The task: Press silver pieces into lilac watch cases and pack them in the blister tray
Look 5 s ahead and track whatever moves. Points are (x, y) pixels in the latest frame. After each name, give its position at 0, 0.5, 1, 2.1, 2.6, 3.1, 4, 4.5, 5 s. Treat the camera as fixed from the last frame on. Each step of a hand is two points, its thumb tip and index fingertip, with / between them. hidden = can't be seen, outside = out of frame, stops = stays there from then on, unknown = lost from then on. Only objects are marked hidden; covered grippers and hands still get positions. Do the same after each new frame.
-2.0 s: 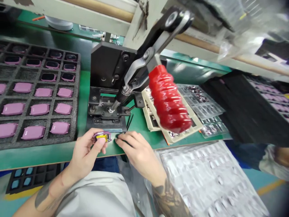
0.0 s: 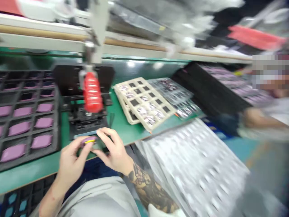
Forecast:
lilac watch case: (90, 141) hidden hidden (92, 140) (95, 140) (82, 142) (94, 118) (81, 117) hidden
lilac watch case: hidden hidden hidden hidden hidden (75, 117) (97, 121) outside outside
red-handled press lever: (92, 92) (92, 92) (92, 92) (92, 92) (130, 69) outside outside hidden hidden
lilac back cover: hidden (208, 186) (178, 161) (92, 138) (95, 139) (82, 141) (94, 118) (80, 117) hidden
right hand: (97, 148)/(97, 132) (206, 190)/(205, 177) (182, 163)/(183, 159) (95, 138)/(92, 136) (98, 62)/(75, 47) (96, 128)/(84, 120) (109, 128)/(103, 117) unknown

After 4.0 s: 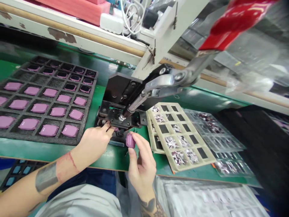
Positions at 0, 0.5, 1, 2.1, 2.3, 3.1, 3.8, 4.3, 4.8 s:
lilac watch case: (116, 128) (109, 125) hidden hidden hidden hidden hidden hidden hidden
lilac watch case: (130, 141) (30, 114) (18, 74) hidden hidden (24, 78) (24, 78) hidden hidden
lilac watch case: (70, 87) (70, 87) (70, 87) (68, 114) (67, 122) (103, 145) (100, 143) (101, 145) (104, 148)
red-handled press lever: (233, 21) hidden hidden (164, 119) stops
black tweezers: (131, 140) (131, 140) hidden (139, 151) (158, 174) (127, 155) (129, 151) (203, 151) (160, 146)
lilac back cover: (116, 128) (109, 125) hidden hidden hidden hidden hidden hidden hidden
left hand: (107, 136)/(115, 130) (55, 113)/(55, 105) (24, 74)/(24, 73) unknown

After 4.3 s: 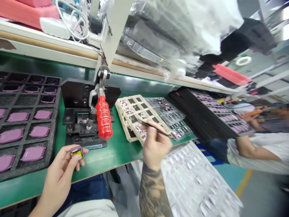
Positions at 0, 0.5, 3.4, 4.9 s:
lilac watch case: (77, 154) (80, 156) (83, 158) (76, 155)
black tweezers: (155, 128) (131, 134) (108, 138) (108, 138)
left hand: (80, 154)/(80, 148) (82, 156)/(82, 151) (86, 160)/(83, 149) (76, 152)/(79, 152)
right hand: (152, 131)/(146, 131) (125, 133)/(122, 131) (121, 134)/(116, 131) (88, 151)/(88, 148)

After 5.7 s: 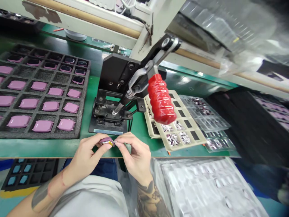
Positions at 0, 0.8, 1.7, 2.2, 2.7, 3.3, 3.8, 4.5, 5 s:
lilac watch case: (107, 142) (104, 138) (99, 142) (102, 141) (105, 141) (104, 133) (111, 140) (106, 143) (99, 147)
lilac back cover: hidden hidden hidden outside (214, 201) (104, 132) (110, 139) (107, 142) (100, 146)
left hand: (110, 144)/(111, 143) (107, 139)/(109, 138) (104, 143)/(102, 137) unknown
right hand: (118, 142)/(116, 141) (108, 144)/(108, 132) (99, 148)/(100, 138) outside (210, 199)/(210, 189) (105, 140)/(105, 129) (112, 142)/(111, 140) unknown

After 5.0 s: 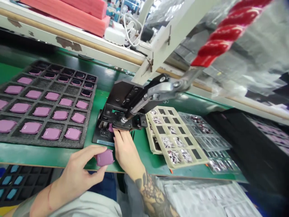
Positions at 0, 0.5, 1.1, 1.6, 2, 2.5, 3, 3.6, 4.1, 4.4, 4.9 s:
lilac watch case: (112, 128) (130, 144) (99, 145) (35, 78) hidden hidden hidden (45, 85) stops
lilac watch case: (104, 158) (114, 131) (113, 128) (113, 128) hidden hidden hidden hidden hidden hidden hidden
lilac watch case: (86, 93) (86, 93) (86, 93) (86, 93) (86, 93) (89, 92) (91, 134) (111, 146) (111, 147) (111, 147) (110, 144)
red-handled press lever: (230, 30) (230, 30) (230, 30) (180, 96) (163, 120) stops
black tweezers: (132, 141) (132, 141) (132, 141) (132, 141) (132, 141) (138, 147) (148, 155) (132, 157) (133, 159) (132, 154) (138, 155)
lilac back cover: (112, 128) (130, 144) (99, 144) (35, 78) hidden hidden hidden (45, 84) stops
lilac back cover: (104, 157) (114, 131) (113, 127) (113, 127) hidden hidden hidden hidden hidden hidden hidden
left hand: (102, 163)/(107, 151) (108, 134)/(111, 128) (102, 148)/(105, 144) (35, 80)/(36, 75) (49, 79)/(47, 73) (90, 94)/(89, 90) (96, 133)/(95, 128) (113, 150)/(112, 137) (112, 150)/(112, 136) (113, 151)/(112, 137) (109, 144)/(109, 133)
right hand: (116, 139)/(109, 127) (130, 151)/(128, 138) (115, 152)/(116, 141) unknown

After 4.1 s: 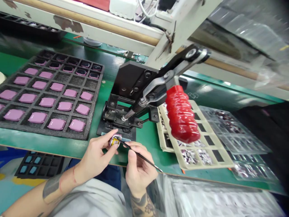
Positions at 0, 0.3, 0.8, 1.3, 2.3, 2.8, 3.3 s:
lilac watch case: (115, 141) (115, 142) (115, 139) (117, 144) (118, 147) (117, 147) (121, 153)
black tweezers: (140, 156) (139, 151) (146, 152) (149, 140) (143, 143) stops
thin white ring: hidden hidden (121, 148) (146, 126) hidden hidden hidden
left hand: (117, 144)/(117, 129) (118, 146)/(118, 131) (113, 139)/(114, 127) (117, 144)/(113, 130) (117, 148)/(114, 134) (115, 152)/(113, 133) (121, 154)/(123, 154)
right hand: (131, 150)/(131, 147) (135, 151)/(133, 149) (148, 153)/(146, 153) (154, 139)/(147, 132) (152, 143)/(146, 139) (187, 138)/(185, 134) (148, 146)/(147, 149)

